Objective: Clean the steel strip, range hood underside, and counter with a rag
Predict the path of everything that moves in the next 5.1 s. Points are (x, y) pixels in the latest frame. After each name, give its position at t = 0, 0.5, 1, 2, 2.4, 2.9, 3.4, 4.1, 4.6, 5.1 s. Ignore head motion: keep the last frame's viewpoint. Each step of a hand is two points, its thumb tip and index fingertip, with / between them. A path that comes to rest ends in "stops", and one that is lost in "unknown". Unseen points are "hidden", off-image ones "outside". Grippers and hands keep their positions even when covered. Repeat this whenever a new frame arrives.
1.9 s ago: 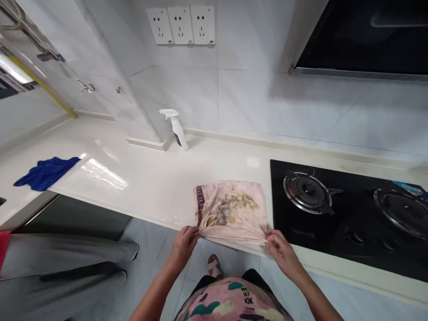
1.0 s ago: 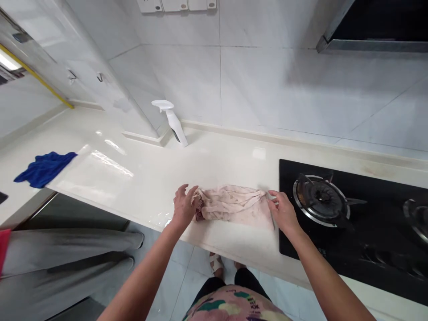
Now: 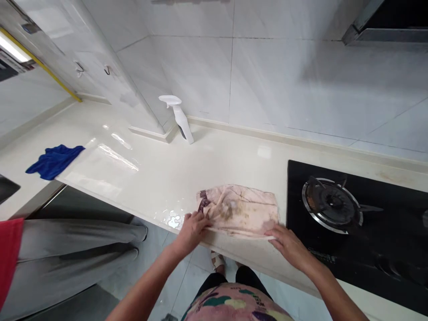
stained pink rag: (238, 211) (239, 219) (239, 220) (233, 209) (241, 213) (235, 209) (235, 209) (242, 207) (236, 207) (234, 205)
left hand: (205, 227)/(211, 226) (205, 244)/(212, 238) (206, 236)/(212, 231) (203, 212)/(206, 198) (213, 228)/(217, 216) (213, 229)/(221, 226) (215, 229)/(222, 227) (217, 206)/(212, 194) (204, 197)/(204, 188) (214, 219)/(216, 207)
right hand: (271, 239)/(264, 237) (260, 200)/(262, 197) (260, 208)/(261, 205) (256, 214)/(260, 202) (264, 198)/(268, 200) (239, 201)/(238, 202) (242, 197)/(243, 202) (256, 189)/(260, 181) (253, 179)/(253, 176) (234, 190)/(230, 190)

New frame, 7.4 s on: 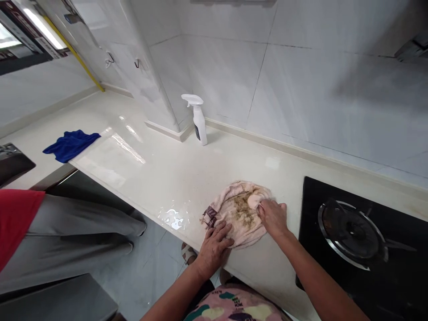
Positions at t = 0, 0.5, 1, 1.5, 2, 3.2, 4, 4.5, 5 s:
stained pink rag: (241, 212) (243, 217) (238, 210) (248, 211) (242, 210) (250, 211) (232, 217) (231, 218) (234, 216)
left hand: (227, 246)/(231, 244) (233, 254)/(234, 249) (234, 255)/(234, 249) (233, 252)/(235, 243) (230, 236)/(229, 216) (218, 204)/(221, 195) (222, 221)/(225, 207) stops

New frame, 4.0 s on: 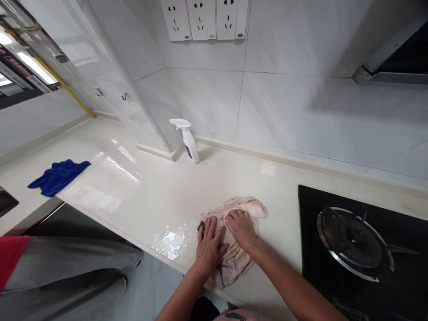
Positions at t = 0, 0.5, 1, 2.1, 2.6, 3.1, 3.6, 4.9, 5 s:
stained pink rag: (233, 237) (232, 238) (236, 236) (244, 234) (248, 234) (253, 237) (247, 237) (255, 249) (255, 247)
left hand: (224, 243)/(225, 227) (225, 247)/(225, 229) (223, 245)/(225, 228) (234, 272)/(241, 267) (233, 274)/(240, 266) (247, 283)/(256, 281) (242, 282)/(255, 278) (236, 272)/(235, 250) (241, 287)/(234, 247)
right hand: (231, 221)/(230, 220) (237, 221)/(236, 220) (246, 226)/(246, 226) (265, 226)/(265, 225) (294, 224)/(295, 232) (303, 233)/(300, 238) (283, 232)/(283, 235) (283, 242)/(280, 231) (280, 238)/(282, 224)

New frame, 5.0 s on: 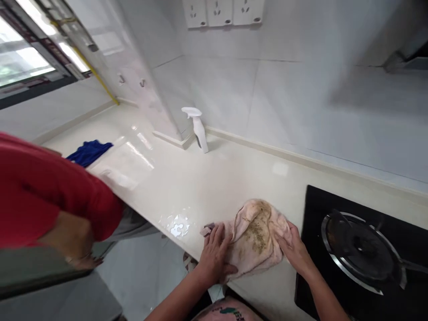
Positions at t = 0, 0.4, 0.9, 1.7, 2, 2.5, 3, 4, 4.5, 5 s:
stained pink rag: (250, 238) (239, 231) (144, 272) outside outside outside outside outside outside outside
left hand: (232, 271)/(231, 235) (224, 239)/(224, 234) (126, 271)/(141, 252) outside outside outside outside outside outside outside
right hand: (276, 234)/(281, 221) (243, 235)/(241, 222) (150, 270)/(155, 252) outside outside outside outside outside outside outside

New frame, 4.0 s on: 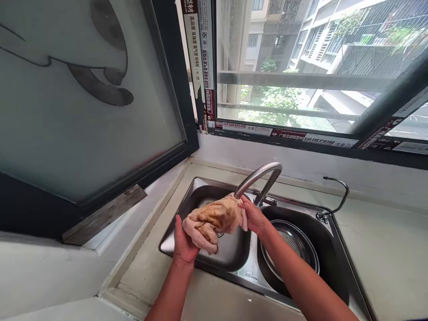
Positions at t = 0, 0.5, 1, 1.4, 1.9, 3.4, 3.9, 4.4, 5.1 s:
stained pink rag: (214, 221) (227, 224) (229, 221) (230, 221) (233, 220) (224, 224) (223, 227) (230, 230) (225, 213)
left hand: (185, 214)/(204, 210) (214, 208)/(226, 209) (214, 199)/(230, 202) (218, 198)/(234, 202) (221, 196)/(237, 201) (218, 206)/(227, 209) unknown
right hand: (239, 206)/(234, 197) (266, 201)/(270, 203) (273, 199)/(272, 195) (275, 200)/(272, 195) (275, 199)/(272, 195) (222, 207)/(226, 210) (219, 210)/(219, 212) (223, 206)/(224, 209) (241, 211)/(236, 204)

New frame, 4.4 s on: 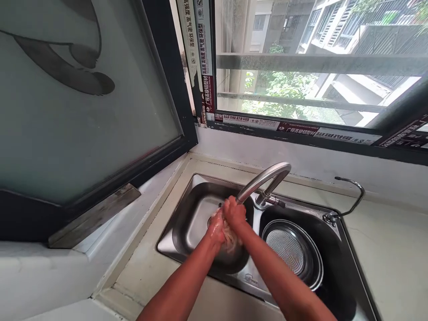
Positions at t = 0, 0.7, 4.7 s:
stained pink rag: (229, 232) (223, 215) (232, 219)
right hand: (222, 207)/(222, 210) (241, 213)/(236, 205) (242, 195)/(239, 196)

